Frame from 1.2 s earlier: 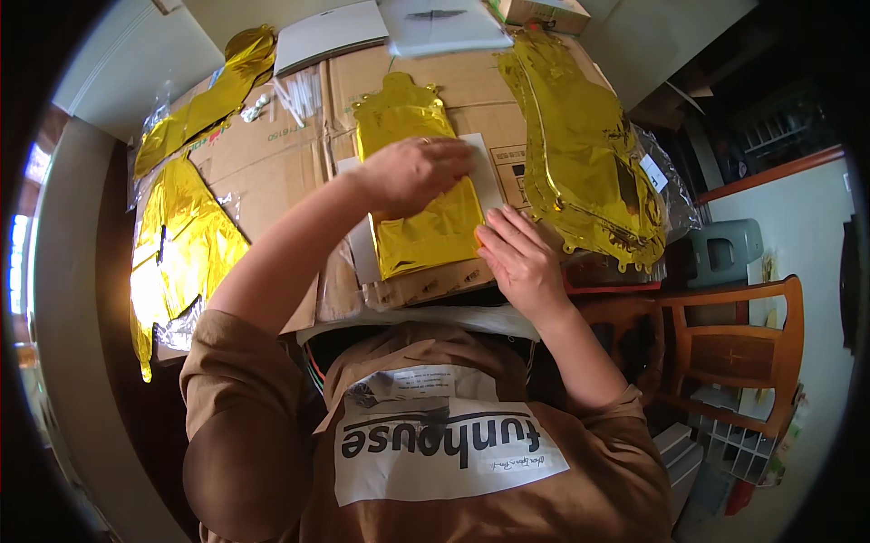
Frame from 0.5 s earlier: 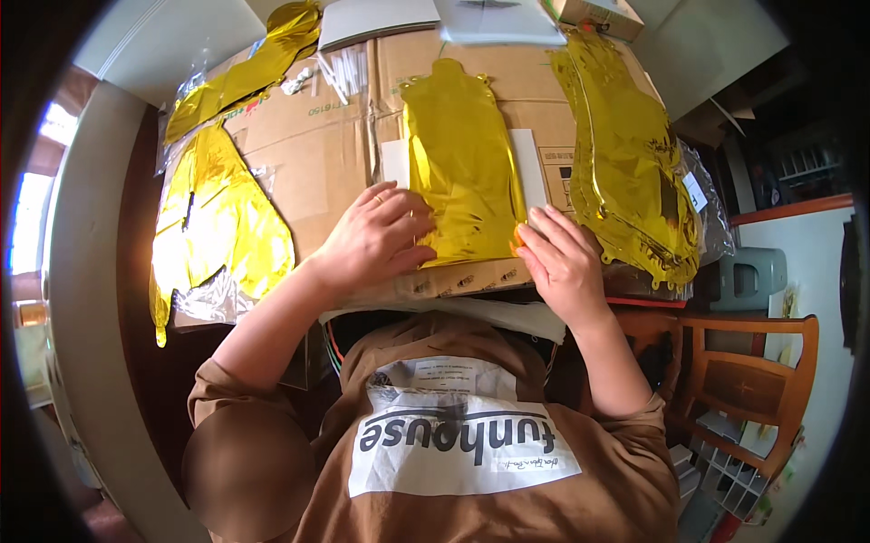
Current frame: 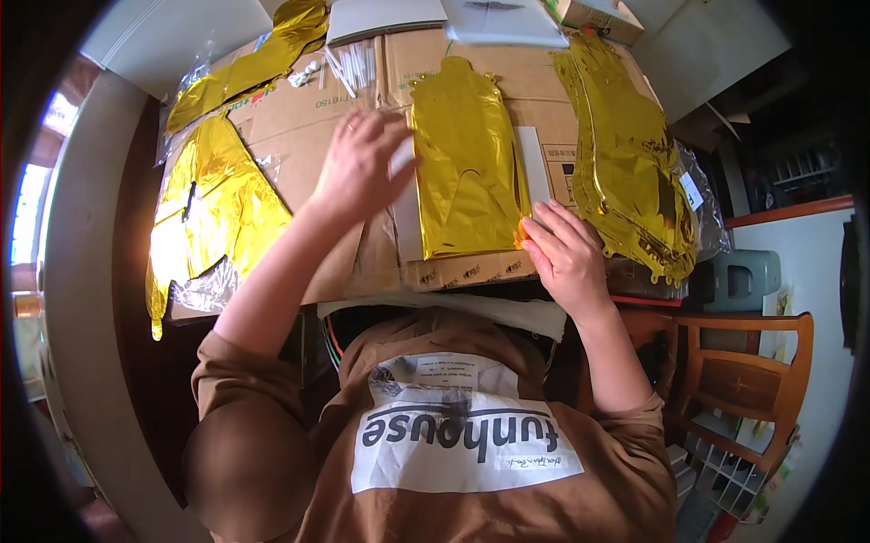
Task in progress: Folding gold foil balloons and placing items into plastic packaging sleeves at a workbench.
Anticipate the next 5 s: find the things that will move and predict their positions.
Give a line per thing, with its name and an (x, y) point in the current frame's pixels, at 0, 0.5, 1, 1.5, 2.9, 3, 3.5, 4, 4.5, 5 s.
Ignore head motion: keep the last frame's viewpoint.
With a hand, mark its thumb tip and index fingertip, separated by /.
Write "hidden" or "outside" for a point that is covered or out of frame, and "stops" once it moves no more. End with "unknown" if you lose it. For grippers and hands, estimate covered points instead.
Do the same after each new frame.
folded gold foil balloon: (464, 163) (464, 163) (465, 161) (460, 150) (472, 151) (466, 155) (471, 159) (477, 164) (484, 171) (491, 170)
white cardboard backing card: (469, 190) (469, 190) (469, 190) (469, 190) (555, 78) (606, 74) (597, 297) (480, 230) stops
left hand: (413, 163)/(411, 134) (432, 242)/(434, 208) (483, 237)/(460, 174) (499, 234)/(462, 168) (500, 237)/(467, 169) (502, 237)/(470, 169) unknown
right hand: (527, 243)/(528, 222) (526, 244)/(528, 221) (529, 249)/(530, 228) (485, 210)/(486, 160) (611, 55)/(612, 55) (680, 64)/(678, 65) (635, 219)/(632, 219) (551, 173)/(555, 160) (542, 253)/(550, 224) (538, 263)/(546, 236)

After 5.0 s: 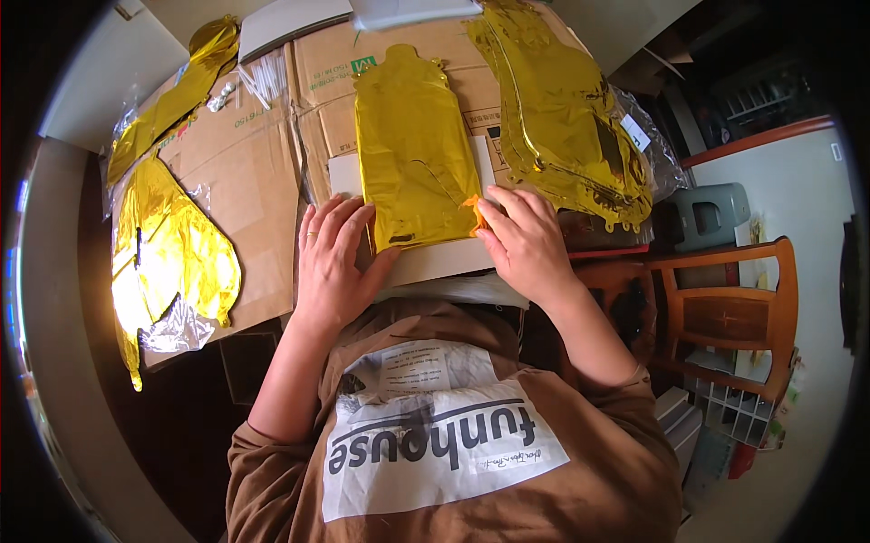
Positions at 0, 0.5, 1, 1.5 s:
left hand: (384, 250)/(369, 204) (386, 251)/(372, 205) (383, 249)/(391, 229) (383, 244)/(392, 227)

